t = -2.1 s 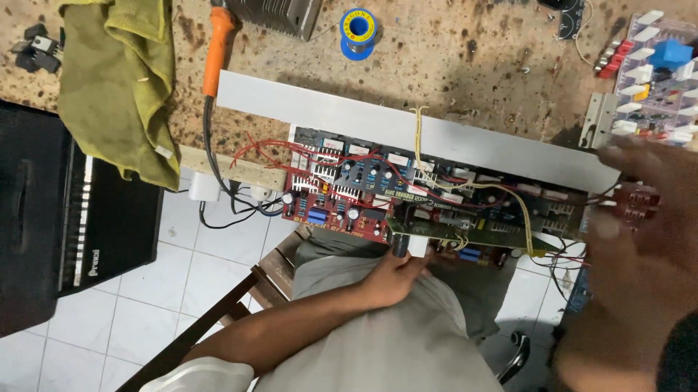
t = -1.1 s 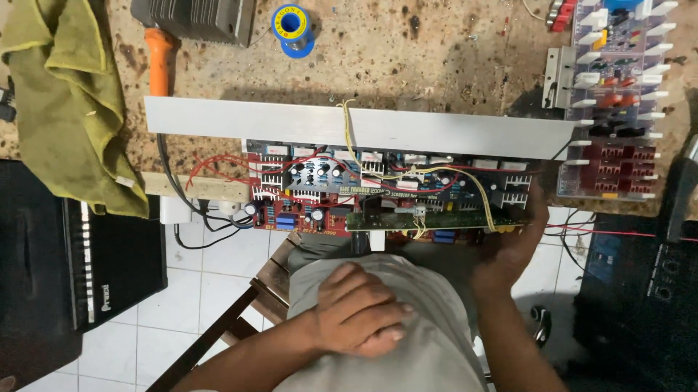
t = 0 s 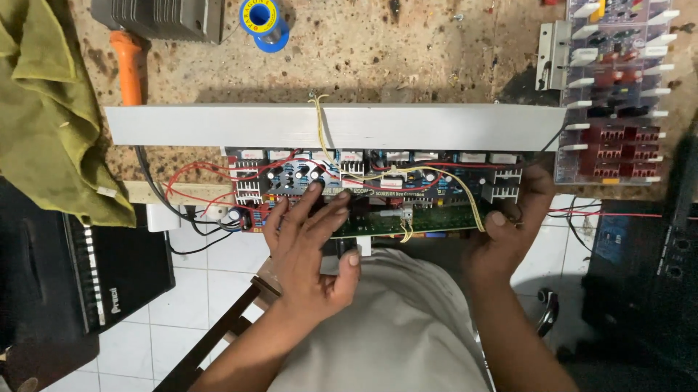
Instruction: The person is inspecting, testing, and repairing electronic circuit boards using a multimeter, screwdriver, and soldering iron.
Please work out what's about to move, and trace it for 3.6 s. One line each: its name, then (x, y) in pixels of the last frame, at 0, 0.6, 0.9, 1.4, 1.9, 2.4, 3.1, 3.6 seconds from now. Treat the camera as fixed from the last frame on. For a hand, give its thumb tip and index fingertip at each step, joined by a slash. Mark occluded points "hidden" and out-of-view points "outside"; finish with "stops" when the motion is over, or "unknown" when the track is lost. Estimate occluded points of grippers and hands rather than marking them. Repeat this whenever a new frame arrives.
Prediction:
left hand: (352, 249)/(346, 215) (355, 252)/(354, 218) (356, 256)/(356, 221) (361, 264)/(348, 226) (354, 263)/(342, 234) (351, 256)/(341, 234) (345, 252)/(346, 230) (359, 256)/(349, 228)
right hand: (490, 214)/(523, 171) (503, 215)/(528, 169) (503, 214)/(526, 169) (526, 225)/(514, 212) (524, 237)/(518, 219) (510, 237)/(513, 219) (522, 240)/(515, 227) (507, 251)/(508, 241)

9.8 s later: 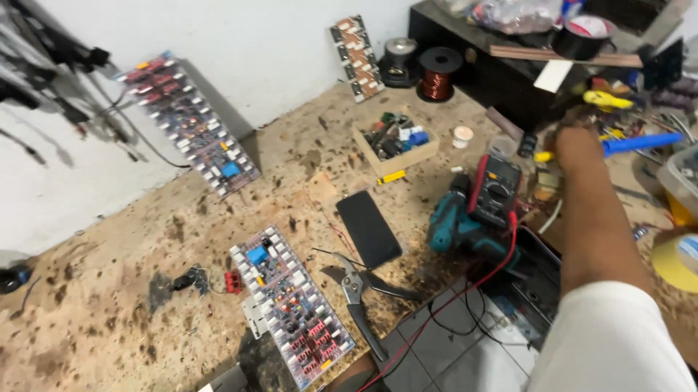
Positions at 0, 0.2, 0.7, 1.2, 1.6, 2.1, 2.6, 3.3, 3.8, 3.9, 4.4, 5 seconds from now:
right hand: (564, 144)/(565, 143) (580, 141)/(581, 140) unknown

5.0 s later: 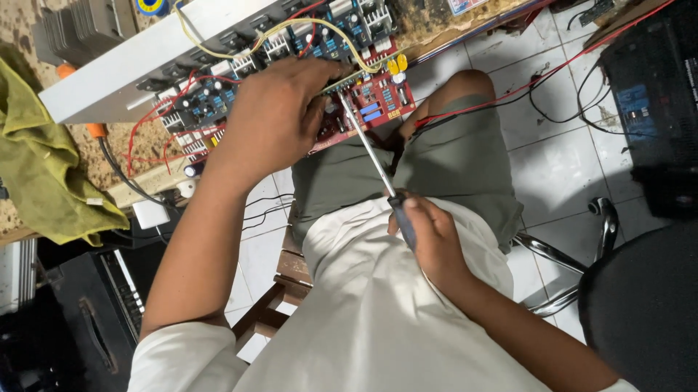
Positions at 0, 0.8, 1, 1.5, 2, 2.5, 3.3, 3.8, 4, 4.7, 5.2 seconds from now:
green circuit board: (340, 82) (342, 89) (356, 81) (386, 63) (402, 66) (422, 74) (413, 77) (397, 84) (356, 99) (335, 102) (335, 100)
screwdriver with dark blue handle: (387, 183) (380, 173) (378, 168) (387, 173) (390, 167) (398, 173) (389, 160) (380, 176) (372, 175) (369, 171) (366, 175)
left hand: (311, 106)/(345, 73) (302, 74)/(300, 77) (297, 78)/(305, 72) (314, 32)/(321, 66) (345, 37)/(343, 63) (354, 43)/(356, 54) (345, 45)/(339, 53) (351, 35)/(354, 48) (314, 39)/(332, 42) (303, 39)/(311, 58) (306, 44)/(314, 58)
right hand: (403, 203)/(387, 192) (379, 176)/(368, 180) (382, 181)/(374, 175) (388, 176)/(384, 179) (389, 176)/(393, 179) (395, 173)/(396, 169) (387, 163)/(391, 161) (375, 167)/(373, 164) (365, 149)/(359, 164) (358, 143)/(351, 147) (344, 145)/(354, 156)

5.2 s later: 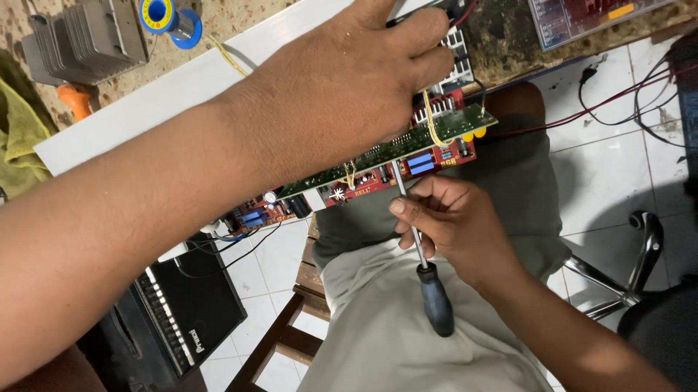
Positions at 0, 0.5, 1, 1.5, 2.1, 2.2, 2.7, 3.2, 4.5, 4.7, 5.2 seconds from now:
green circuit board: (387, 152) (401, 150) (413, 149) (425, 140) (430, 150) (423, 154) (415, 145) (409, 144) (416, 132) (414, 132) (420, 133)
screwdriver with dark blue handle: (419, 244) (409, 240) (415, 247) (419, 243) (426, 235) (429, 240) (427, 237) (421, 227) (430, 238) (431, 233) (431, 228)
left hand: (360, 96)/(369, 111) (360, 95)/(363, 115) (368, 105)/(376, 117) (362, 114)/(371, 116) (365, 130)/(395, 129) (362, 145)/(389, 145) (306, 112)/(329, 121) (353, 90)/(353, 117) (371, 76)/(369, 97) (370, 81)/(372, 98) (367, 86)/(369, 99)
right hand: (394, 205)/(405, 217) (401, 202)/(386, 199) (417, 284)/(404, 271) (425, 281)/(413, 262) (431, 264)/(421, 253) (429, 278)/(440, 255) (425, 276)/(446, 250) (423, 234)/(402, 226) (398, 194)/(410, 211) (403, 176)/(412, 207) (390, 171)/(407, 201)

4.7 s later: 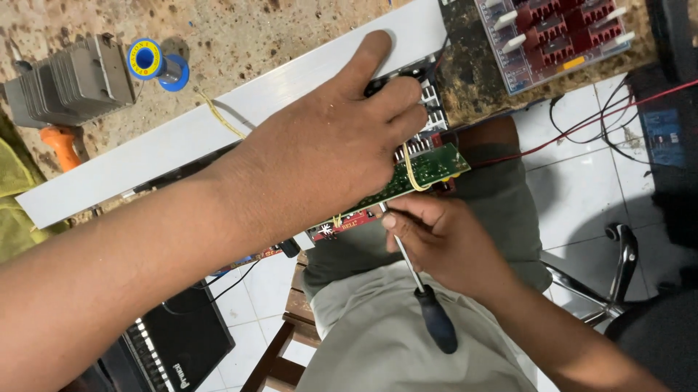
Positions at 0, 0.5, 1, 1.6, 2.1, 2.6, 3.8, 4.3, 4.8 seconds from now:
green circuit board: (393, 183) (400, 182) (399, 183) (394, 182) (392, 182) (388, 185) (354, 192) stops
screwdriver with dark blue handle: (413, 272) (414, 268) (435, 298) (386, 254) (386, 242) (376, 245) (462, 293) (631, 266) outside
left hand: (351, 139)/(354, 151) (348, 143)/(350, 153) (351, 140)/(356, 157) (343, 194)/(334, 200) (359, 197)/(344, 198) (346, 196)/(348, 196) (429, 335)/(439, 344) (430, 389)/(468, 349) (200, 312)/(219, 286)
right hand: (385, 218)/(395, 247) (373, 213)/(390, 241) (389, 200)/(421, 231) (386, 195)/(426, 221) (396, 205)/(427, 225) (385, 206)/(421, 230) (481, 318)/(471, 279) (610, 296)/(587, 224) outside

